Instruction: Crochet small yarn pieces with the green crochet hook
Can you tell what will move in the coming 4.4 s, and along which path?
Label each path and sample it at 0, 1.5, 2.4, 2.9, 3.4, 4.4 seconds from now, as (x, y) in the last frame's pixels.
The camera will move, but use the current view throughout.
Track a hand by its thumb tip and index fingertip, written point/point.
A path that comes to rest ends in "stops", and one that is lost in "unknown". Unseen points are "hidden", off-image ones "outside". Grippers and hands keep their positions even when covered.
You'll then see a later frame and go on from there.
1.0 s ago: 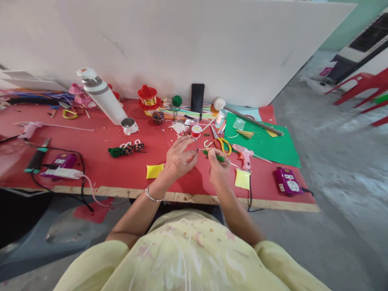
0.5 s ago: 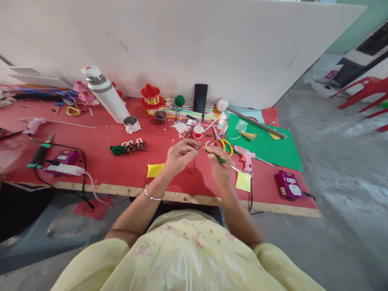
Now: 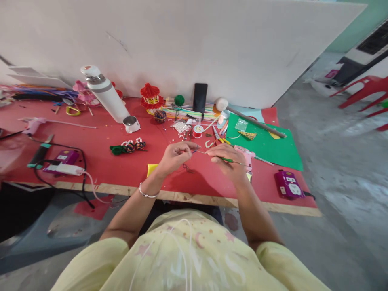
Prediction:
green crochet hook: (225, 160) (219, 162) (228, 152) (230, 157) (222, 160) (232, 158)
small dark multicolored crocheted yarn piece: (189, 158) (197, 154) (192, 160) (192, 160) (199, 156) (191, 161)
left hand: (192, 156)/(190, 161) (201, 154)/(201, 158) (194, 159)/(192, 163) (194, 158)/(190, 162) (201, 157)/(201, 161) (192, 159)/(187, 162)
right hand: (209, 159)/(207, 155) (205, 156)/(204, 151) (226, 147)/(219, 152) (223, 152)/(217, 153) (210, 154)/(208, 151) (220, 156)/(217, 154)

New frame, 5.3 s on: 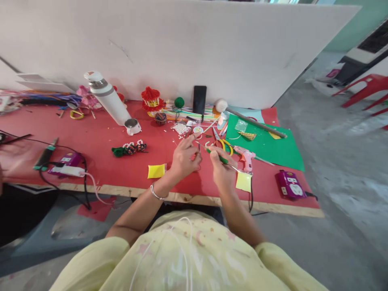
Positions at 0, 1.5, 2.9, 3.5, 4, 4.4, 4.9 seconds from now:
green crochet hook: (219, 158) (224, 152) (216, 163) (221, 158) (228, 157) (230, 156) (222, 160)
small dark multicolored crocheted yarn piece: (198, 154) (189, 157) (197, 156) (197, 154) (185, 163) (184, 163) (200, 151)
left hand: (199, 154)/(197, 158) (191, 155)/(187, 160) (198, 158)/(198, 162) (195, 156)/(194, 161) (189, 157)/(184, 161) (188, 157)/(183, 161) (199, 158)/(199, 161)
right hand: (211, 150)/(208, 147) (212, 150)/(209, 148) (201, 156)/(200, 154) (205, 152)/(203, 146) (211, 155)/(206, 156) (218, 155)/(210, 156) (206, 154)/(203, 149)

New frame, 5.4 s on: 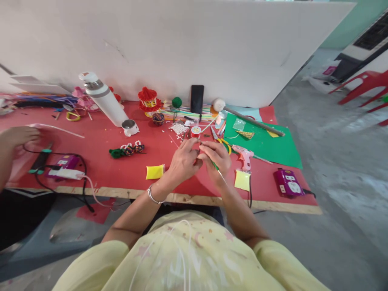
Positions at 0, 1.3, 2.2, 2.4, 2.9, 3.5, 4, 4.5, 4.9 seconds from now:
green crochet hook: (214, 163) (229, 153) (215, 162) (212, 164) (218, 161) (224, 155) (228, 155) (226, 167) (221, 170)
small dark multicolored crocheted yarn piece: (198, 154) (190, 160) (195, 153) (196, 155) (192, 159) (186, 162) (183, 165) stops
left hand: (199, 157)/(200, 160) (192, 159)/(188, 163) (195, 160)/(196, 161) (197, 160)/(200, 159) (194, 161)/(188, 167) (189, 160)/(183, 164) (187, 162)/(183, 165) (182, 157)/(176, 160) (180, 152)/(176, 156)
right hand: (200, 156)/(198, 148) (218, 155)/(208, 149) (203, 153)/(199, 150) (199, 155)/(196, 148) (202, 159)/(199, 149) (216, 153)/(203, 152) (221, 153)/(207, 156) (208, 169)/(201, 162) (201, 169)/(197, 163)

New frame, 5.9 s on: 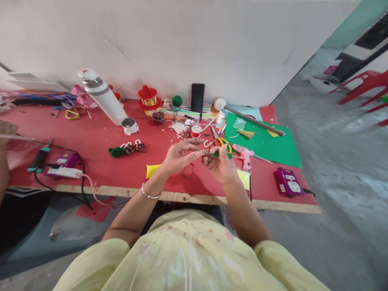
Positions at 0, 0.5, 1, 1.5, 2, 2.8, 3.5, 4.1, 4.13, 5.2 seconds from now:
green crochet hook: (222, 154) (221, 162) (217, 159) (217, 158) (212, 164) (207, 168) (221, 160) (211, 161) (209, 161) (222, 153)
small dark multicolored crocheted yarn piece: (193, 163) (195, 158) (193, 160) (194, 159) (196, 150) (192, 157) (184, 161) (191, 151) (190, 151) (182, 162)
left hand: (201, 154)/(202, 153) (202, 154)/(198, 158) (200, 154)/(192, 160) (198, 154)/(197, 157) (197, 150)/(196, 156) (196, 152)/(194, 158) (188, 156)/(186, 160) (192, 149)/(193, 155) (192, 149)/(193, 155) (192, 157)/(189, 161)
right hand: (225, 143)/(212, 153) (216, 155)/(206, 157) (205, 153)/(200, 152) (207, 151)/(203, 149) (201, 154)/(198, 149) (192, 162)/(193, 153) (207, 160)/(201, 160) (197, 155)/(193, 151) (196, 156)/(193, 151) (217, 149)/(205, 154)

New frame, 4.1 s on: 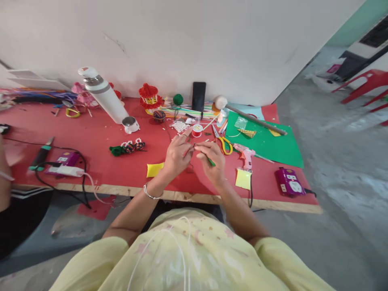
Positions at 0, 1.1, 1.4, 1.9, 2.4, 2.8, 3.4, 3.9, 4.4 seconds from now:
green crochet hook: (210, 161) (223, 153) (213, 162) (210, 168) (223, 161) (228, 155) (217, 163) (220, 162) (227, 156)
small dark multicolored crocheted yarn piece: (192, 150) (183, 161) (195, 151) (195, 155) (184, 160) (184, 162) (198, 155) (191, 158) (183, 162)
left hand: (193, 148)/(194, 154) (194, 156)/(190, 160) (197, 153)/(196, 158) (198, 150)/(197, 157) (191, 156)/(185, 160) (190, 158)/(185, 162) (196, 153)/(198, 157) (195, 153)/(190, 160) (186, 157)/(181, 161)
right hand: (197, 155)/(194, 150) (218, 148)/(206, 154) (201, 154)/(196, 150) (195, 158)/(195, 150) (207, 159)/(201, 159) (219, 150)/(210, 157) (204, 155)/(199, 151) (204, 159)/(199, 153) (217, 153)/(206, 158)

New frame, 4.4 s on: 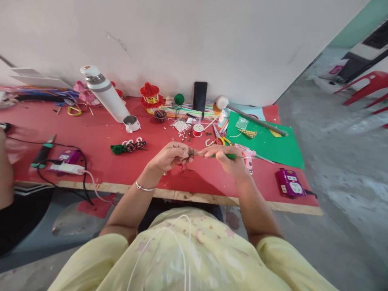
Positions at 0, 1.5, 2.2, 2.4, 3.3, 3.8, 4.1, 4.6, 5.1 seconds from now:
green crochet hook: (228, 156) (232, 154) (216, 169) (225, 162) (221, 161) (225, 159) (231, 158) (235, 150) (230, 155)
small dark multicolored crocheted yarn piece: (184, 162) (186, 164) (201, 154) (199, 155) (201, 152) (192, 157) (183, 164) (183, 163) (191, 164)
left hand: (187, 156)/(182, 160) (193, 159)/(182, 163) (206, 157)/(206, 159) (201, 155)/(195, 162) (197, 154)/(200, 158) (197, 155)/(190, 160) (191, 157)/(183, 160) (186, 154)/(176, 157) (197, 155)/(187, 160)
right hand: (217, 153)/(206, 157) (222, 152)/(213, 157) (202, 161)/(201, 152) (214, 157)/(205, 151) (214, 149)/(204, 152) (211, 155)/(204, 151) (216, 156)/(208, 155) (233, 140)/(222, 149) (223, 145)/(211, 151)

